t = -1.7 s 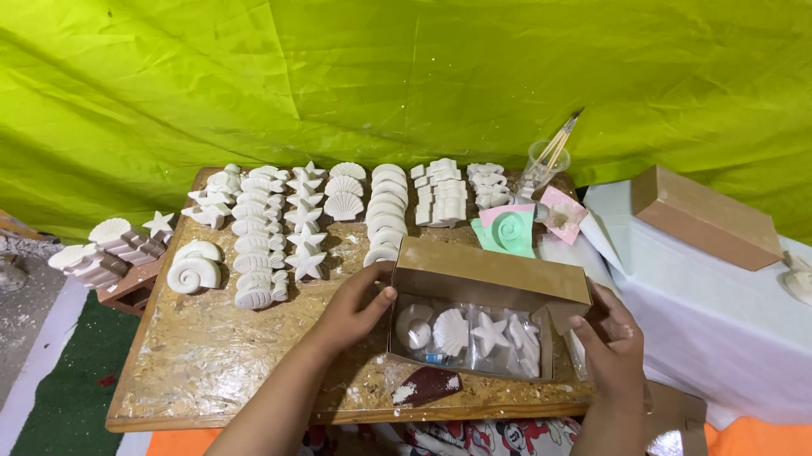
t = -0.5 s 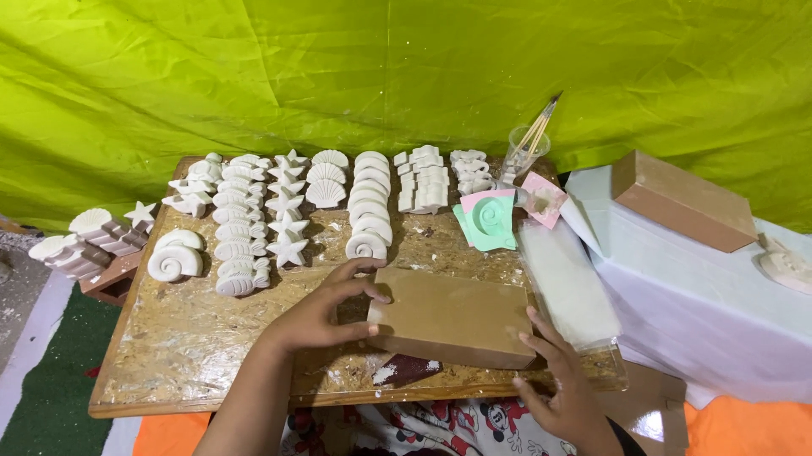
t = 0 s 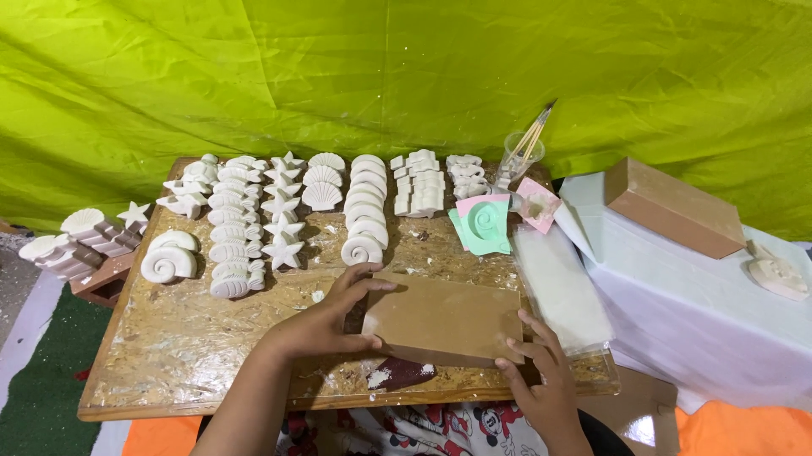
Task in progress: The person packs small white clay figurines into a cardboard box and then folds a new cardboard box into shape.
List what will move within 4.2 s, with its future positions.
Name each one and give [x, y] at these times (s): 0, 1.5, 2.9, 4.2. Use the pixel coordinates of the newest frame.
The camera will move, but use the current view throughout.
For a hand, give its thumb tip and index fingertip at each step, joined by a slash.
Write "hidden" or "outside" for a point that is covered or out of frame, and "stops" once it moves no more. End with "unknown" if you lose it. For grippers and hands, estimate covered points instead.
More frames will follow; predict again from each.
filled brown cardboard box: [443, 319] [685, 213] [700, 190] [708, 196]
unfolded brown cardboard box blank: [634, 408] [634, 408] [634, 408] [635, 438]
left hand: [376, 349]/[398, 291] [360, 276]/[375, 267] [349, 260]/[365, 263] [385, 314]/[389, 297]
right hand: [501, 361]/[506, 345] [780, 263]/[770, 262] [785, 214]/[771, 237] outside

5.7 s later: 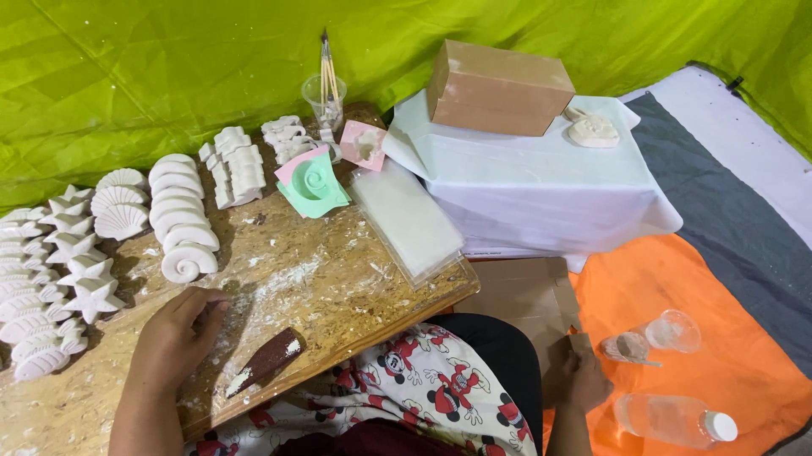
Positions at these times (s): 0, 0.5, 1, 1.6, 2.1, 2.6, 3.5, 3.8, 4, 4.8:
unfolded brown cardboard box blank: [533, 317] [532, 313] [579, 294] [366, 192] [229, 309] [221, 304] [215, 308] [223, 304] [221, 308] [191, 309]
left hand: [224, 310]/[228, 294] [224, 311]/[224, 293] [207, 329]/[210, 312] [95, 372]/[134, 317] [127, 364]/[125, 332] [148, 354]/[116, 317] [135, 355]/[122, 322] [147, 349]/[128, 321] [141, 350]/[137, 332] [135, 376]/[153, 333]
right hand: [575, 354]/[579, 354] [600, 330]/[596, 331] [674, 320]/[669, 317] [522, 277]/[518, 282] [361, 277]/[371, 276] [349, 278]/[356, 270] [342, 290]/[343, 282] [338, 291]/[346, 275] [332, 298]/[330, 282] [313, 317]/[312, 300]

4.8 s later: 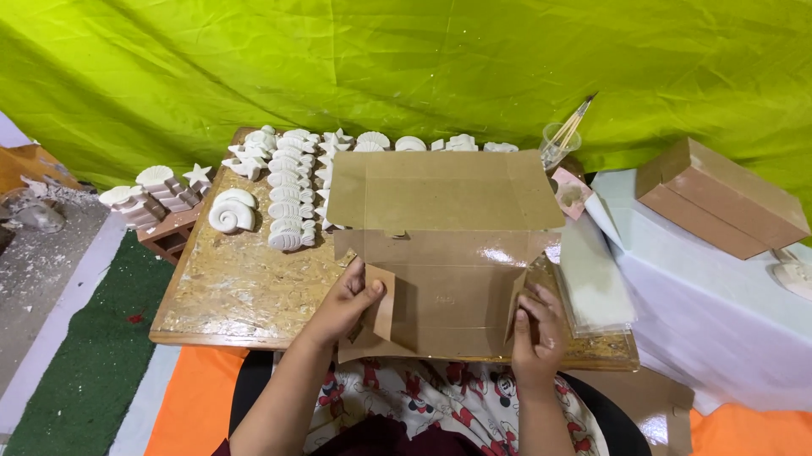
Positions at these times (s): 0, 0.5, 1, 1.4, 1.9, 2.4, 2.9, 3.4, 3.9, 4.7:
unfolded brown cardboard box blank: [444, 256] [447, 254] [451, 249] [459, 163] [441, 120] [454, 125] [423, 97] [437, 103] [473, 104] [474, 115]
left hand: [381, 284]/[388, 260] [384, 280]/[381, 279] [373, 270]/[383, 259] [359, 193]/[368, 167] [365, 151]/[357, 166] [373, 158]/[368, 167] [340, 141]/[343, 139] [351, 146]/[354, 127] [358, 159]/[388, 161] [370, 155]/[383, 174]
right hand: [517, 311]/[524, 297] [508, 307]/[528, 287] [525, 300]/[530, 291] [562, 200]/[558, 214] [504, 161]/[506, 171] [516, 170]/[521, 179] [536, 160]/[495, 180] [496, 185]/[490, 199] [524, 187]/[519, 214] [529, 180]/[526, 162]

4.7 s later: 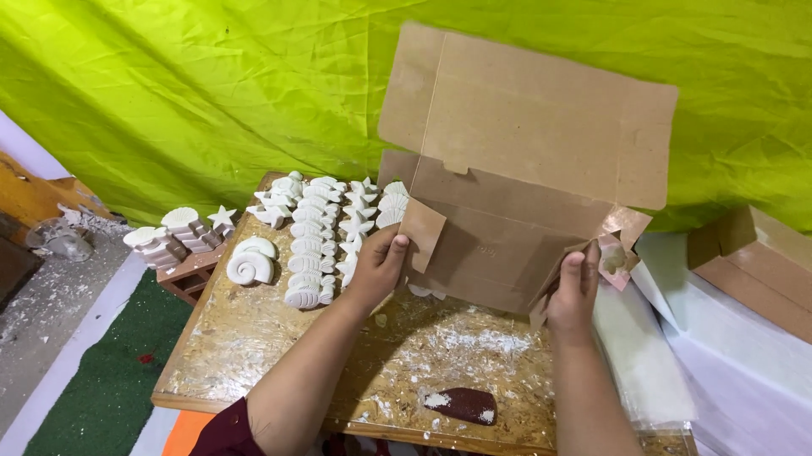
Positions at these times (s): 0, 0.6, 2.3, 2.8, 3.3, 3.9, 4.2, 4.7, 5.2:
unfolded brown cardboard box blank: [518, 187] [475, 236] [479, 255] [478, 251] [467, 260] [474, 261] [477, 268] [476, 275] [470, 279]
left hand: [401, 229]/[413, 246] [358, 205]/[389, 198] [387, 223]/[374, 190] [360, 217]/[368, 193] [375, 209]/[405, 215] [371, 214]/[381, 210] [379, 216]/[390, 213] [389, 225]/[399, 218] [376, 227]/[388, 225]
right hand: [578, 261]/[572, 237] [545, 271]/[548, 247] [569, 282]/[587, 264] [550, 242]/[540, 276] [545, 261]/[528, 273] [637, 263]/[580, 233] [630, 249]/[594, 226] [571, 256]/[570, 279] [551, 258]/[557, 281]

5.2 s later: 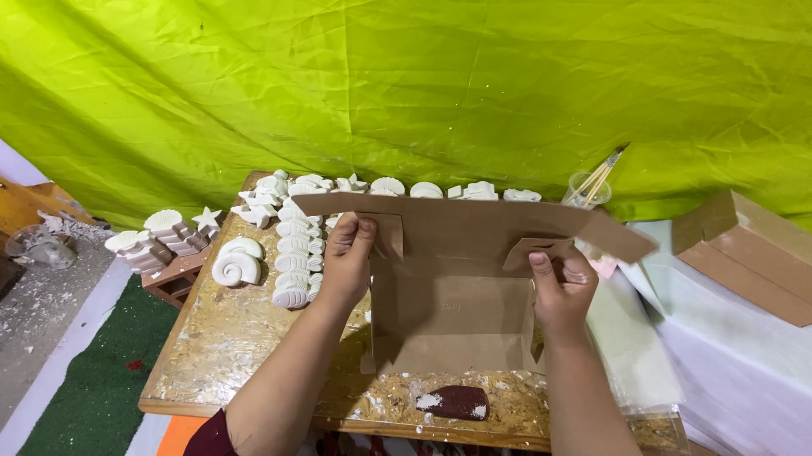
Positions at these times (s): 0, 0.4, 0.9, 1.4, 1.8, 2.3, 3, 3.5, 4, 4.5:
unfolded brown cardboard box blank: [457, 272] [460, 286] [459, 280] [462, 280] [457, 287] [454, 299] stops
left hand: [361, 223]/[373, 220] [380, 230]/[391, 233] [371, 225]/[352, 182] [361, 254]/[359, 208] [382, 242]/[385, 212] [377, 230]/[374, 231] [340, 251]/[377, 208] [363, 245]/[365, 237] [398, 242]/[379, 228] [405, 245]/[398, 222]
right hand: [536, 248]/[542, 271] [592, 260]/[574, 242] [576, 249]/[577, 259] [593, 292]/[599, 244] [569, 256]/[578, 242] [555, 257]/[563, 259] [530, 281]/[565, 217] [562, 287]/[564, 235] [528, 260]/[542, 252] [522, 255]/[556, 247]

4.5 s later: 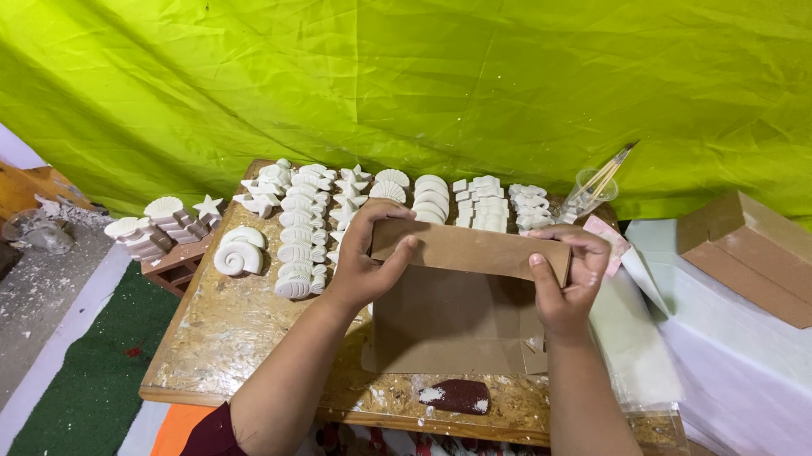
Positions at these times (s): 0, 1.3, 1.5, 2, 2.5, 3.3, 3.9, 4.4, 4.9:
unfolded brown cardboard box blank: [462, 289] [467, 229] [444, 209] [444, 201] [467, 196] [379, 144] [414, 174] [416, 175] [406, 204]
left hand: [414, 238]/[408, 215] [358, 192]/[353, 198] [341, 187]/[338, 187] [348, 197]/[350, 189] [415, 258]/[413, 251] [384, 240]/[387, 246] [428, 256]/[424, 263] [435, 261]/[432, 264] [470, 287]/[455, 308]
right hand: [532, 251]/[567, 244] [576, 236]/[622, 194] [540, 232]/[569, 198] [553, 234]/[566, 217] [590, 225]/[611, 211] [431, 336]/[437, 298] [450, 292]/[457, 290] [478, 273]/[484, 271] [503, 253]/[506, 252]

